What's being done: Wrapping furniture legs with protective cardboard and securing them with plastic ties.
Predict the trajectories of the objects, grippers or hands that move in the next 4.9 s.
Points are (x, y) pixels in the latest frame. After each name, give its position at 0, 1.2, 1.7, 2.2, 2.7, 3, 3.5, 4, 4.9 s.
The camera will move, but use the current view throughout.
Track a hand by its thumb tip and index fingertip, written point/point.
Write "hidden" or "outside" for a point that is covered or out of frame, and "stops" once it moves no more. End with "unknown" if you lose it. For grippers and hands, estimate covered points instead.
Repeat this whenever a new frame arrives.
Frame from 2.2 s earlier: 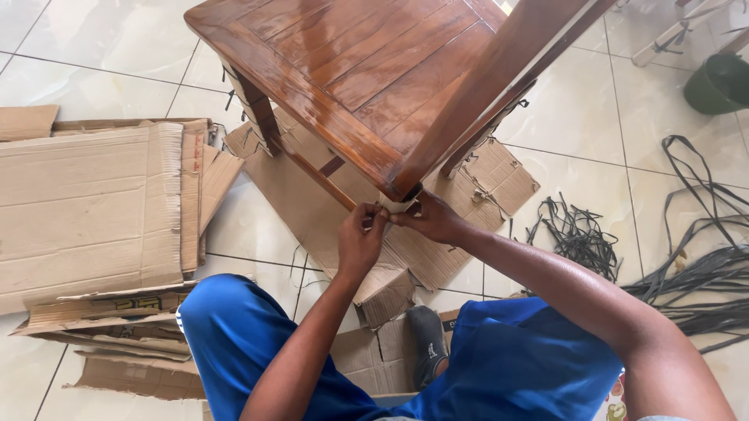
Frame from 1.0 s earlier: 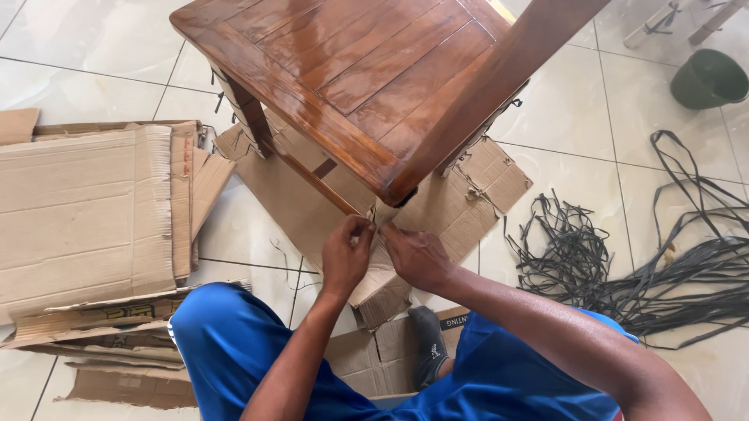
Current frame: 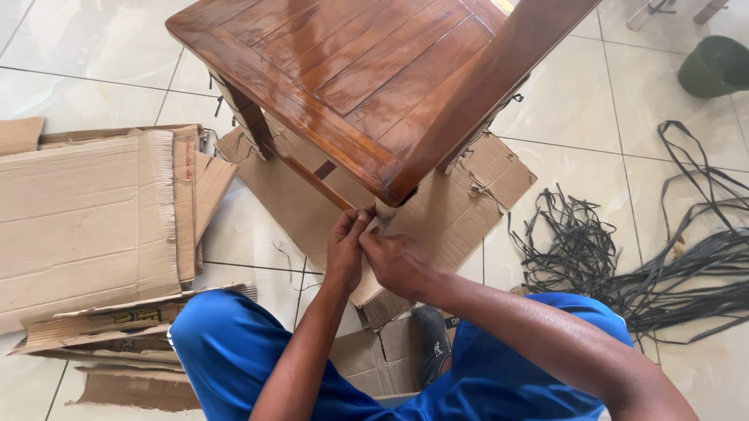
short black plastic tie: (373, 220) (375, 220) (379, 215) (389, 219) stops
left hand: (365, 211)/(365, 216) (384, 244)/(380, 233) (377, 216)/(377, 215) (387, 227)/(386, 230) (393, 230)/(391, 233) (389, 229)/(390, 234) (390, 230)/(391, 231) (389, 231)/(391, 231) (374, 218)/(386, 226)
right hand: (370, 249)/(367, 248) (376, 225)/(378, 235) (383, 229)/(385, 239) (404, 231)/(406, 234) (408, 235)/(397, 223) (416, 243)/(398, 224) (411, 250)/(386, 225) (397, 237)/(385, 228) (395, 229)/(397, 229)

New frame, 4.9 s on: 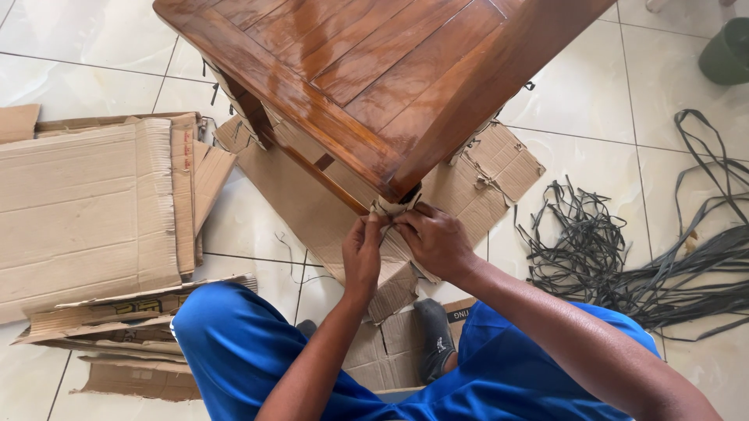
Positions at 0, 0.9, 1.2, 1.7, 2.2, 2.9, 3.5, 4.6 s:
left hand: (377, 214)/(388, 222) (389, 232)/(390, 218) (387, 229)/(388, 225) (368, 222)/(366, 222) (381, 228)/(380, 228) (365, 206)/(366, 209) (363, 206)/(364, 209) (380, 226)/(383, 228)
right hand: (398, 226)/(400, 226) (401, 224)/(396, 222) (400, 228)/(397, 227) (407, 214)/(411, 211) (409, 213)/(411, 210) (410, 211)/(415, 212) (410, 223)/(408, 218) (402, 228)/(392, 221)

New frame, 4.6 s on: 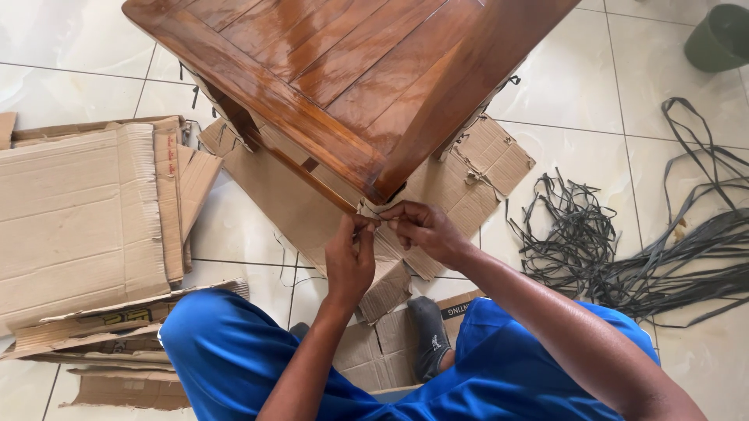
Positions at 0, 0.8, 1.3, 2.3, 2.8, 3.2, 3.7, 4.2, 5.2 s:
short black plastic tie: (378, 215) (377, 215) (381, 216) (380, 213) (379, 215) (378, 214) (379, 217) (378, 217) (361, 214)
left hand: (370, 226)/(372, 227) (367, 223)/(384, 219) (374, 222)/(379, 221) (375, 222)/(374, 219) (372, 223)/(377, 219) (371, 222)/(375, 221) (366, 217)/(371, 212) (366, 213)/(371, 210) (382, 241)/(369, 246)
right hand: (393, 226)/(382, 219) (384, 226)/(381, 225) (387, 226)/(389, 219) (384, 229)/(381, 222) (381, 230)/(379, 222) (377, 230)/(380, 221) (387, 228)/(390, 226) (385, 232)/(386, 231) (387, 271)/(389, 268)

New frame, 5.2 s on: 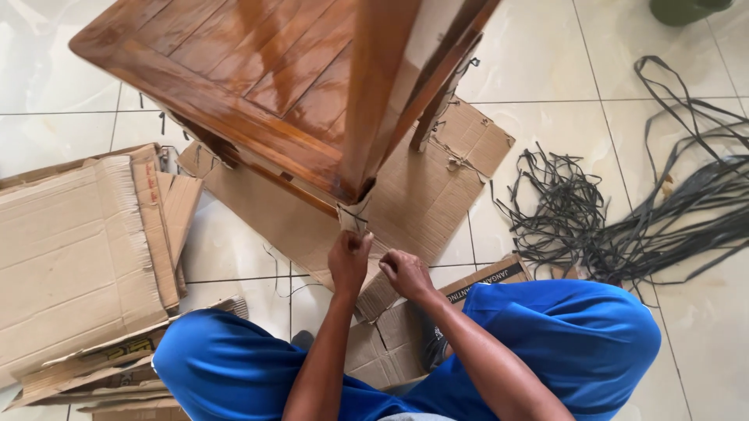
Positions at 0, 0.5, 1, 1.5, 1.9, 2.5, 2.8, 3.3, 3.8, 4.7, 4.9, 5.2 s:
short black plastic tie: hidden hidden (512, 225) (510, 221) (464, 243) (390, 248) (360, 240) (383, 216) (366, 230) (342, 233) stops
left hand: (371, 238)/(359, 244) (405, 302)/(400, 286) (409, 303)/(406, 290) (414, 300)/(410, 289) (412, 290)/(408, 280) (390, 265)/(390, 262) (365, 252)/(366, 253) (318, 235)/(319, 233) (312, 203)/(324, 190) (332, 227)/(333, 224) (335, 228)/(336, 225) (339, 231)/(337, 229)
right hand: (382, 267)/(383, 263) (421, 274)/(422, 274) (499, 248)/(511, 242) (511, 249)/(512, 236) (443, 252)/(440, 249) (391, 247)/(387, 245) (373, 252)/(370, 249) (393, 226)/(391, 228) (355, 187)/(356, 192) (355, 222)/(351, 227) (352, 227)/(346, 230) (355, 231)/(347, 231)

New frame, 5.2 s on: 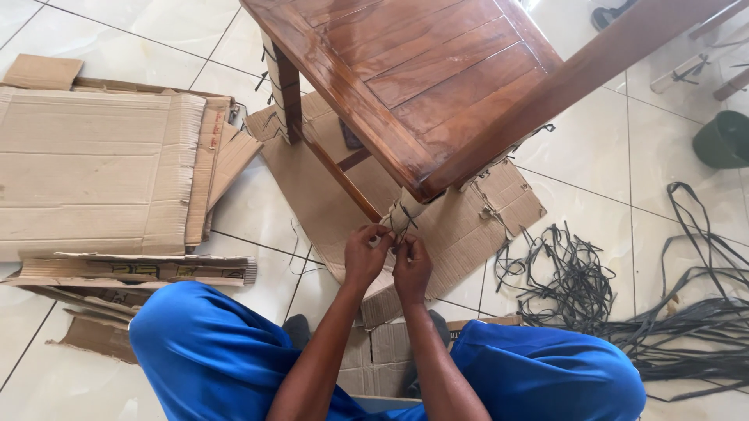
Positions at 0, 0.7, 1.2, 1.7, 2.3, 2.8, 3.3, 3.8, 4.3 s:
right hand: (404, 243)/(398, 240) (387, 250)/(384, 254) (405, 233)/(402, 235) (399, 232)/(398, 233) (397, 240)/(394, 233) (397, 238)/(394, 239) (399, 235)/(394, 233) (401, 242)/(393, 234) (415, 235)/(414, 231)

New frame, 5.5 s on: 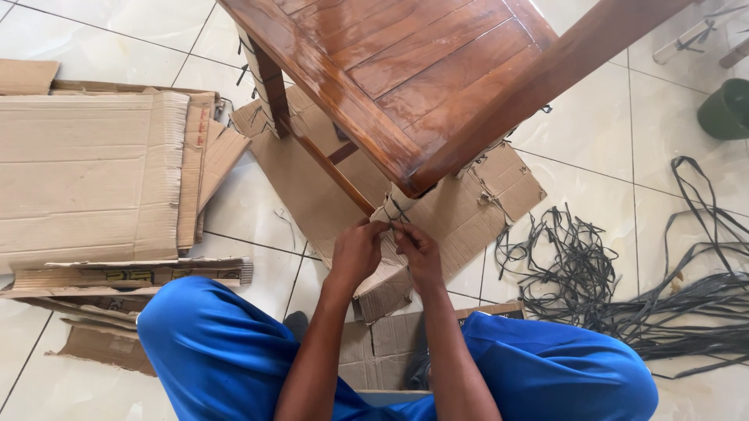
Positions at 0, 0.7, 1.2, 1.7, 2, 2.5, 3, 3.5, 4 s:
left hand: (376, 237)/(390, 231) (381, 219)/(383, 226) (390, 227)/(387, 229) (386, 225)/(387, 227) (385, 225)/(387, 230) (385, 225)/(385, 231) (383, 235)/(388, 224) (378, 224)/(384, 219) (383, 219)/(389, 214)
right hand: (396, 234)/(392, 225) (395, 232)/(389, 225) (393, 234)/(388, 229) (393, 236)/(388, 237) (394, 231)/(398, 229) (395, 233)/(390, 228) (392, 234)/(388, 230) (396, 233)/(398, 231) (394, 239)/(397, 241)

